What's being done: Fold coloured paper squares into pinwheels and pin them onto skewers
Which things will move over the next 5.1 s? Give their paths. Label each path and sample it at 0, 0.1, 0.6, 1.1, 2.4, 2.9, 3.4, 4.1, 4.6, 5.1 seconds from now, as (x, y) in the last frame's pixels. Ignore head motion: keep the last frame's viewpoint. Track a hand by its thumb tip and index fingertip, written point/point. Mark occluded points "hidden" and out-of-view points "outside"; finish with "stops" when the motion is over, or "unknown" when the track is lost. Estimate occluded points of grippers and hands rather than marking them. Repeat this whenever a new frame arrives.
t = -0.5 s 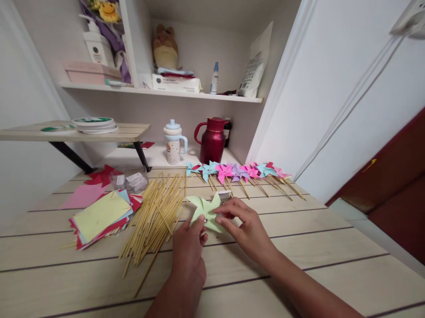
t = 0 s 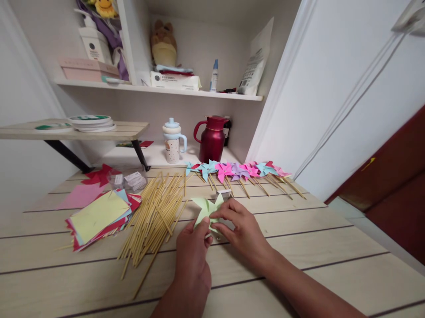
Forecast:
light green paper pinwheel: (207, 210) (207, 210) (209, 212) (199, 206) (224, 216) (217, 212) (223, 214) (226, 211) (225, 215) (216, 209)
left hand: (211, 218)/(209, 220) (210, 219)/(209, 220) (206, 218)/(205, 217) (198, 213)/(195, 211) (223, 217)/(221, 221) (217, 216)/(212, 210) (221, 215)/(219, 211) (217, 215)/(210, 210) (222, 218)/(218, 215) (217, 213)/(214, 212)
right hand: (216, 222)/(210, 218) (216, 222)/(210, 220) (220, 217)/(220, 221) (235, 230)/(231, 232) (222, 219)/(223, 214) (227, 211)/(223, 213) (226, 217)/(227, 215) (231, 211)/(231, 211) (228, 216)/(228, 213) (227, 209)/(225, 209)

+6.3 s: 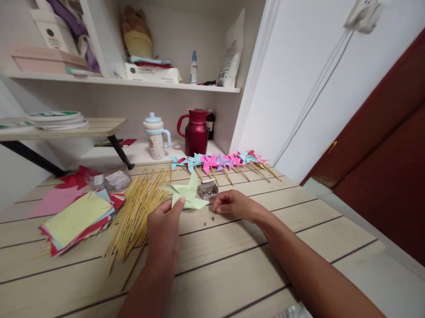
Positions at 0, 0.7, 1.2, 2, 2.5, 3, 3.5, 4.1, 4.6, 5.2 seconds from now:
light green paper pinwheel: (187, 195) (189, 196) (189, 194) (188, 195) (190, 196) (194, 194) (200, 195) (201, 195) (208, 197) (215, 205)
metal thumbtack: (212, 218) (211, 219) (210, 218) (209, 220) (212, 208) (206, 205) (203, 203) (204, 203) (207, 202) hidden
left hand: (185, 197)/(183, 196) (188, 197)/(188, 199) (189, 198)/(189, 202) (189, 197)/(188, 203) (188, 198)/(189, 204) (191, 199)/(190, 201) (196, 201)/(193, 205) (197, 203)/(196, 205) (197, 207)/(200, 204) (191, 212)/(205, 207)
right hand: (214, 211)/(214, 210) (215, 221)/(213, 219) (213, 220)/(212, 219) (212, 222)/(211, 218) (212, 209)/(214, 210) (205, 203)/(207, 207) (205, 201)/(205, 205) (205, 200)/(205, 205) (206, 200)/(210, 204) (224, 201)/(230, 185)

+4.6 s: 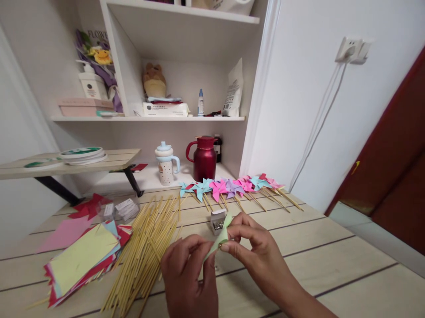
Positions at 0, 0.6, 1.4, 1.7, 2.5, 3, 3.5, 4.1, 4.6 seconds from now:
light green paper pinwheel: (221, 238) (230, 251) (233, 260) (227, 247) (219, 238) (224, 255) (234, 274) (237, 270) (241, 278)
left hand: (209, 250)/(213, 246) (203, 260)/(219, 253) (208, 259)/(222, 251) (219, 244)/(220, 244) (211, 240)/(210, 241) (210, 250)/(215, 244) (212, 269)/(221, 253) (213, 264)/(231, 256) (213, 268)/(232, 256)
right hand: (220, 242)/(224, 247) (240, 244)/(246, 228) (237, 243)/(234, 250) (226, 241)/(228, 241) (221, 245)/(219, 233) (234, 245)/(229, 249) (251, 260)/(239, 261) (250, 259)/(239, 263) (247, 259)/(238, 262)

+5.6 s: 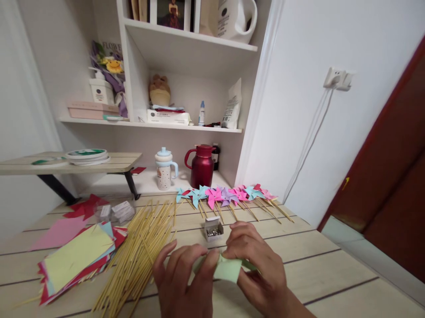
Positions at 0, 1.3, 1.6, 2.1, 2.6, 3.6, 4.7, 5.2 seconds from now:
light green paper pinwheel: (227, 268) (236, 234) (238, 232) (244, 233) (241, 233) (244, 233) (244, 236) (242, 237)
left hand: (204, 261)/(219, 256) (139, 289)/(147, 287) (188, 259)/(193, 257) (167, 255)/(170, 250) (81, 289)/(80, 300) (85, 307)/outside (105, 258)/(109, 266) (114, 254)/(118, 258)
right hand: (233, 255)/(226, 261) (238, 229)/(240, 232) (241, 227)/(243, 229) (243, 232)/(245, 231) (242, 229)/(241, 231) (244, 230)/(245, 231) (246, 233)/(247, 236) (244, 235)/(244, 235)

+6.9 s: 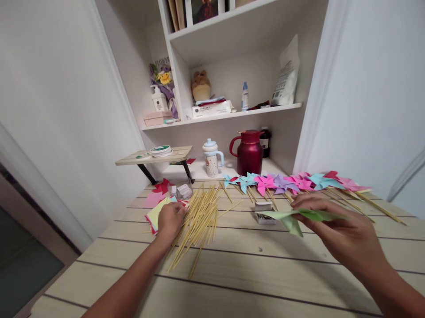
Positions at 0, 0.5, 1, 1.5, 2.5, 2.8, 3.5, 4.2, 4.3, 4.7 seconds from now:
light green paper pinwheel: (296, 218) (293, 219) (297, 215) (290, 218) (276, 219) (270, 222) (271, 228) (279, 222) (277, 224) (272, 232)
bamboo skewer: hidden hidden (226, 237) (226, 236) (228, 212) (232, 208) (247, 212) (235, 210) (234, 211) (257, 220)
right hand: (297, 215)/(299, 216) (295, 213)/(297, 215) (300, 212)/(302, 213) (294, 214)/(295, 215) (278, 215)/(278, 216) (271, 218)/(273, 219) (277, 223)/(274, 222) (286, 218)/(284, 217) (285, 219)/(283, 218) (281, 223)/(277, 224)

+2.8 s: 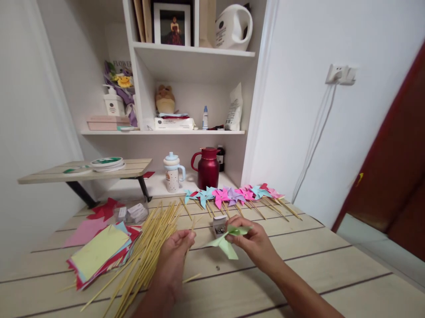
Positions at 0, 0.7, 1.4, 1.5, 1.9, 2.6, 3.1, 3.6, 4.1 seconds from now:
light green paper pinwheel: (226, 240) (228, 248) (234, 240) (232, 242) (229, 253) (232, 258) stops
bamboo skewer: (192, 230) (207, 233) (195, 232) (194, 233) (215, 240) (221, 241) (223, 244) (225, 246) (225, 246)
left hand: (196, 232)/(192, 234) (206, 236)/(207, 237) (198, 230)/(201, 225) (199, 231)/(203, 227) (214, 244)/(218, 243) (219, 253)/(225, 245) (216, 258)/(224, 245) (217, 257)/(225, 253) (216, 258)/(225, 251)
right hand: (227, 236)/(229, 236) (233, 241)/(230, 241) (239, 235)/(238, 234) (238, 235)/(237, 235) (236, 241)/(233, 244) stops

